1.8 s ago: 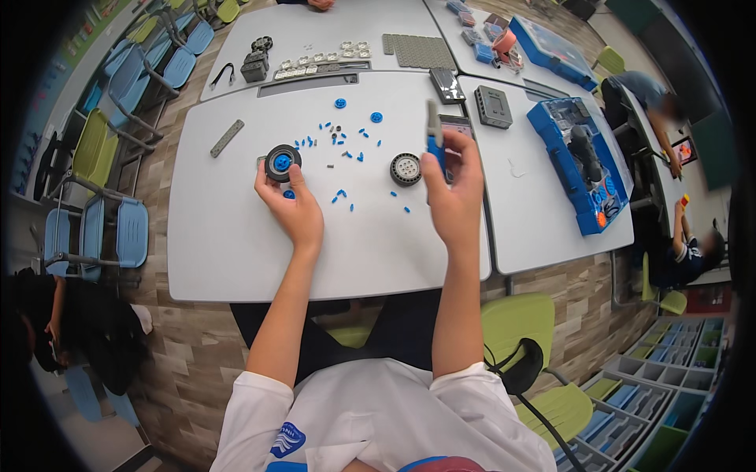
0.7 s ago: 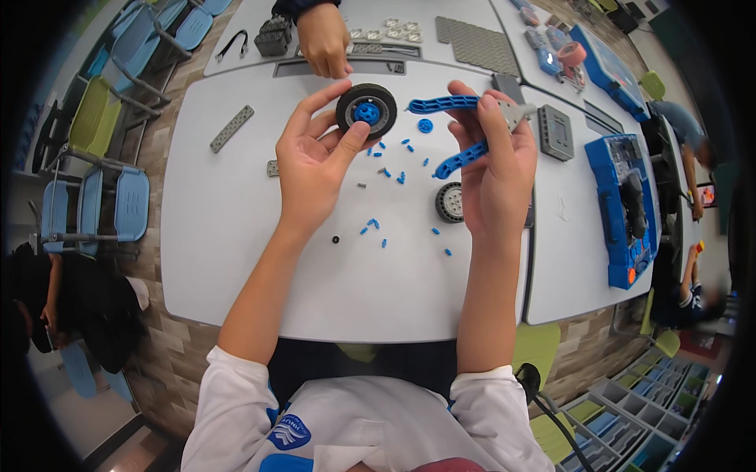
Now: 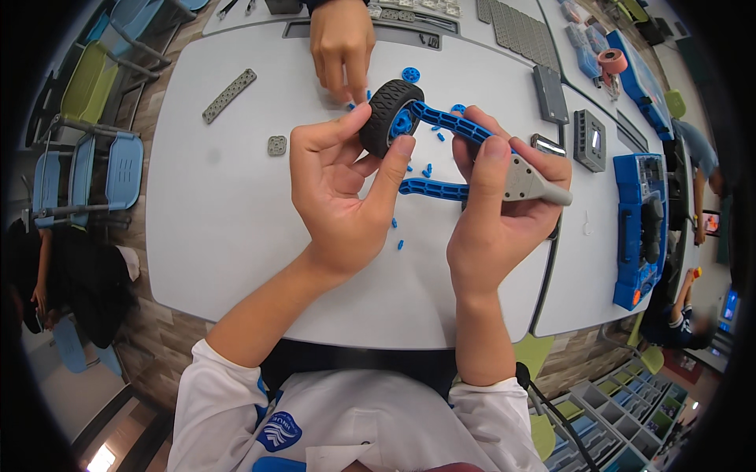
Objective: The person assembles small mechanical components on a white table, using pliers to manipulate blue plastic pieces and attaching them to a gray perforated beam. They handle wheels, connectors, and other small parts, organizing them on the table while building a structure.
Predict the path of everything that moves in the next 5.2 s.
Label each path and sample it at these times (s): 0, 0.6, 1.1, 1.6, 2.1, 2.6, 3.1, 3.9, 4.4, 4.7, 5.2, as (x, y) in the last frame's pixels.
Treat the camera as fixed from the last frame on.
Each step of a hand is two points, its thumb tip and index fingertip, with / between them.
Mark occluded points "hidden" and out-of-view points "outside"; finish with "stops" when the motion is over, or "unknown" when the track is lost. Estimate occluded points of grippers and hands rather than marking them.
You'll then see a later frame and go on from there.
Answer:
blue and gray pliers: (488, 169) (517, 163) (599, 260) (449, 227) (497, 175) (492, 179) (466, 169) (488, 178) (437, 172) (429, 185) (424, 188)
black wheel with gray rim: (392, 118) (415, 127) (399, 108) (399, 188) (244, 192) stops
blue round hub with pins: (402, 122) (421, 137) (401, 109) (406, 199) (427, 138) (432, 139) (388, 120) (376, 117) (396, 141) (390, 143) (388, 144)
left hand: (404, 145)/(358, 107) (417, 148)/(386, 101) (393, 107)/(378, 81) (397, 192)/(383, 151) (231, 174)/(229, 158) (435, 151)/(441, 116) (375, 122)/(391, 96) (357, 110)/(387, 82) (392, 133)/(408, 120) (399, 157)/(408, 127) (390, 152)/(404, 129)
right hand: (493, 135)/(518, 139) (524, 131)/(529, 132) (589, 238)/(592, 238) (406, 210)/(423, 187) (418, 158)/(426, 114) (430, 154)/(447, 130) (467, 173)/(483, 121) (440, 155)/(446, 140) (406, 170)/(431, 152) (404, 174)/(433, 179) (389, 184)/(421, 200)

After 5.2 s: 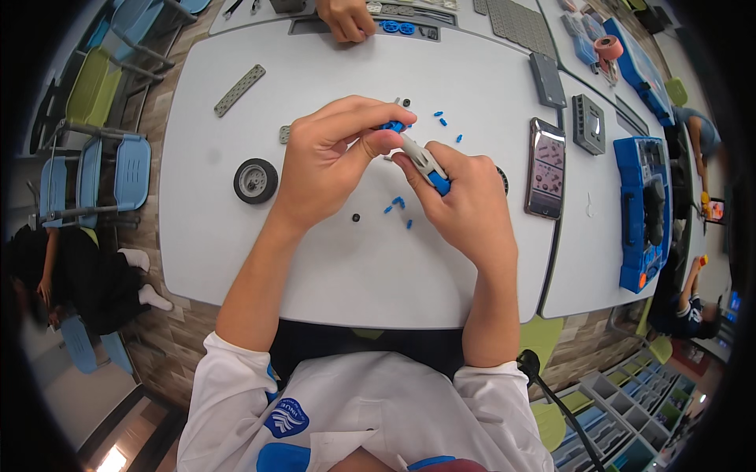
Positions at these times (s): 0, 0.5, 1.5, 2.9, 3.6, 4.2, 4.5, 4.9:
blue and gray pliers: (429, 169) (434, 165) (435, 159) (489, 99) (485, 109) stops
blue round hub with pins: (393, 127) (393, 122) (350, 129) (256, 85) (286, 106) (316, 129) hidden hidden
left hand: (395, 135)/(408, 113) (392, 124)/(401, 112) (395, 121)/(390, 128) (279, 89)/(266, 91) (355, 139)/(349, 138) (336, 116)/(333, 117) (341, 116)/(337, 117) (351, 123)/(351, 121)
right hand: (396, 166)/(427, 181) (395, 163)/(425, 182) (417, 159)/(439, 168) (476, 102)/(495, 96) (450, 128)/(442, 109) (430, 70)/(436, 69) (379, 21)/(381, 19) (427, 64)/(428, 56)

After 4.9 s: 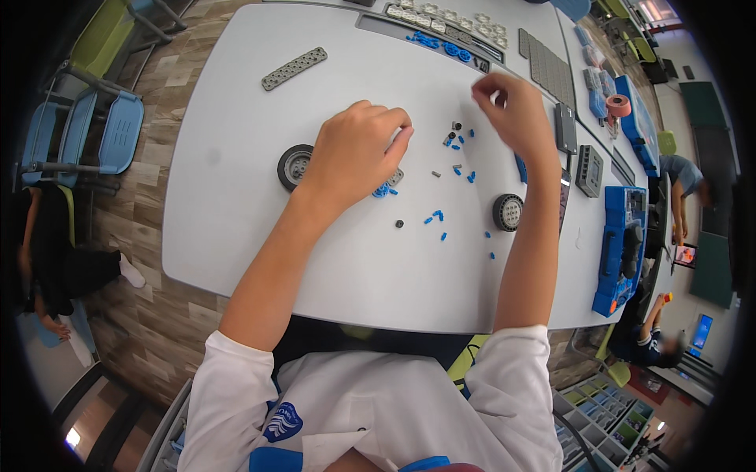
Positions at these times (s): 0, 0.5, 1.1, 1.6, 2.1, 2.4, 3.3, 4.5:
small blue pin: (491, 255) (491, 255) (491, 255) (491, 255) (491, 255) (491, 255) (491, 255) (483, 241)
left hand: (407, 133)/(405, 131) (408, 122)/(409, 117) (440, 152)/(445, 145) (437, 148)/(432, 150) (407, 31)/(397, 28) (417, 47)/(412, 40) (420, 66)/(417, 60) (409, 223)/(403, 205)
right hand: (477, 94)/(477, 86) (456, 60)/(455, 52) (463, 148)/(465, 137) (460, 144)/(464, 140) (426, 39)/(428, 34) (479, 105)/(482, 93) (465, 161)/(473, 159) (487, 245)/(490, 237)

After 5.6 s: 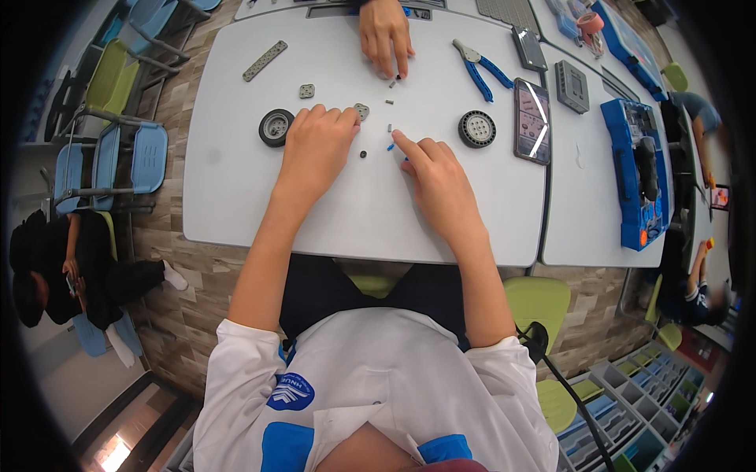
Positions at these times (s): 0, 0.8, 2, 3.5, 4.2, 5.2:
blue round hub with pins: hidden (333, 43) (328, 176) hidden hidden hidden
small gray pin: (389, 101) (389, 101) (389, 101) (389, 101) (407, 102) hidden
left hand: (353, 129)/(351, 125) (342, 40)/(335, 43) (349, 162)/(348, 149) (444, 315)/(437, 304) stops
right hand: (413, 167)/(400, 143) (404, 51)/(404, 47) (400, 147)/(401, 143) (429, 104)/(432, 100) (421, 109)/(424, 103) (398, 125)/(402, 117)

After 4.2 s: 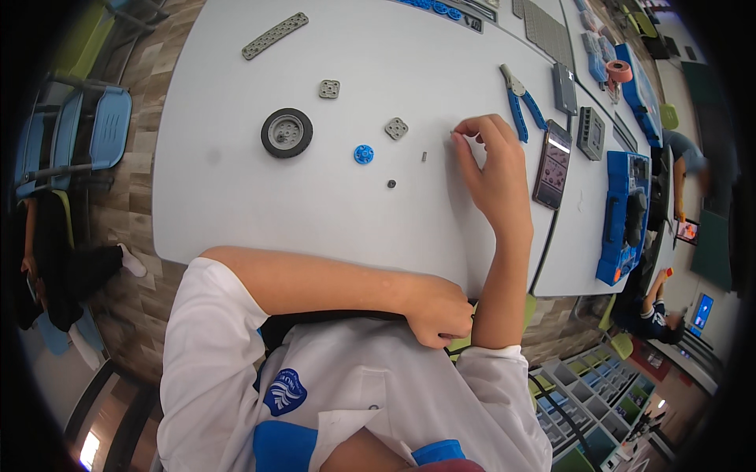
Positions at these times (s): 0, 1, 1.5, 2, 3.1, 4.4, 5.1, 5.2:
small gray square plate: (330, 88) (330, 88) (330, 88) (330, 88) (350, 13) stops
blue round disc: (364, 153) (364, 153) (364, 153) (364, 153) (364, 153) (364, 153) (451, 33) (449, 33)
left hand: (441, 338)/(434, 327) (440, 339)/(434, 327) (442, 345)/(441, 334) (444, 351)/(444, 338) (443, 345)/(447, 337) (447, 346)/(451, 337) (442, 343)/(441, 333) (444, 345)/(444, 335)
right hand: (456, 136)/(462, 131) (428, 149)/(435, 142) outside outside (354, 20)/(361, 5) (386, 84)/(391, 54) (449, 39)/(454, 25) (446, 48)/(452, 29)

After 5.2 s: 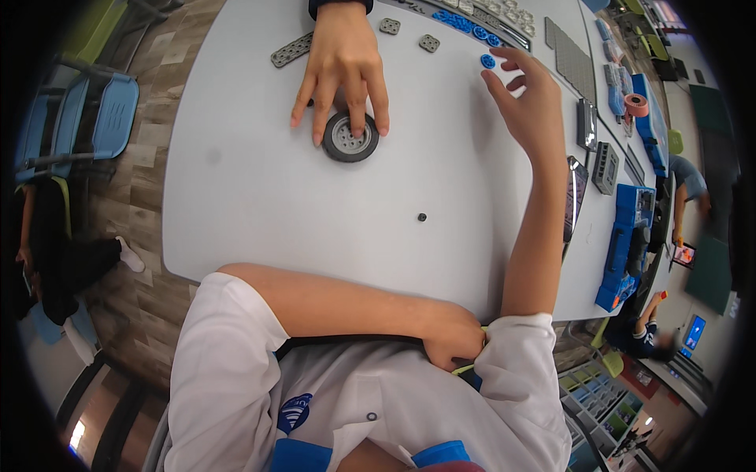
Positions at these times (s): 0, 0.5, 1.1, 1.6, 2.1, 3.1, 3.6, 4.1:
blue and gray pliers: (547, 135) (547, 135) (547, 135) (547, 135) (547, 135) (493, 125) (465, 118) (478, 118)
blue round hub with pins: hidden hidden hidden hidden (450, 78) hidden hidden (421, 68)
small black spacer: (422, 217) (414, 192) hidden hidden hidden hidden hidden hidden
small black spacer: (313, 99) (313, 99) (303, 101) outside hidden hidden hidden hidden
left hand: (452, 366)/(453, 356) (449, 362)/(446, 351) (449, 365)/(449, 356) (453, 362)/(454, 356) (467, 95)/(492, 93) (480, 88)/(493, 73) (411, 35)/(425, 36) (460, 77)/(450, 81)
right hand: (484, 77)/(491, 57) (421, 201)/(421, 181) (327, 96)/(319, 86) (397, 0)/outside (559, 102)/(566, 96) (473, 120)/(485, 115) (456, 119)/(474, 132) (459, 118)/(476, 123)

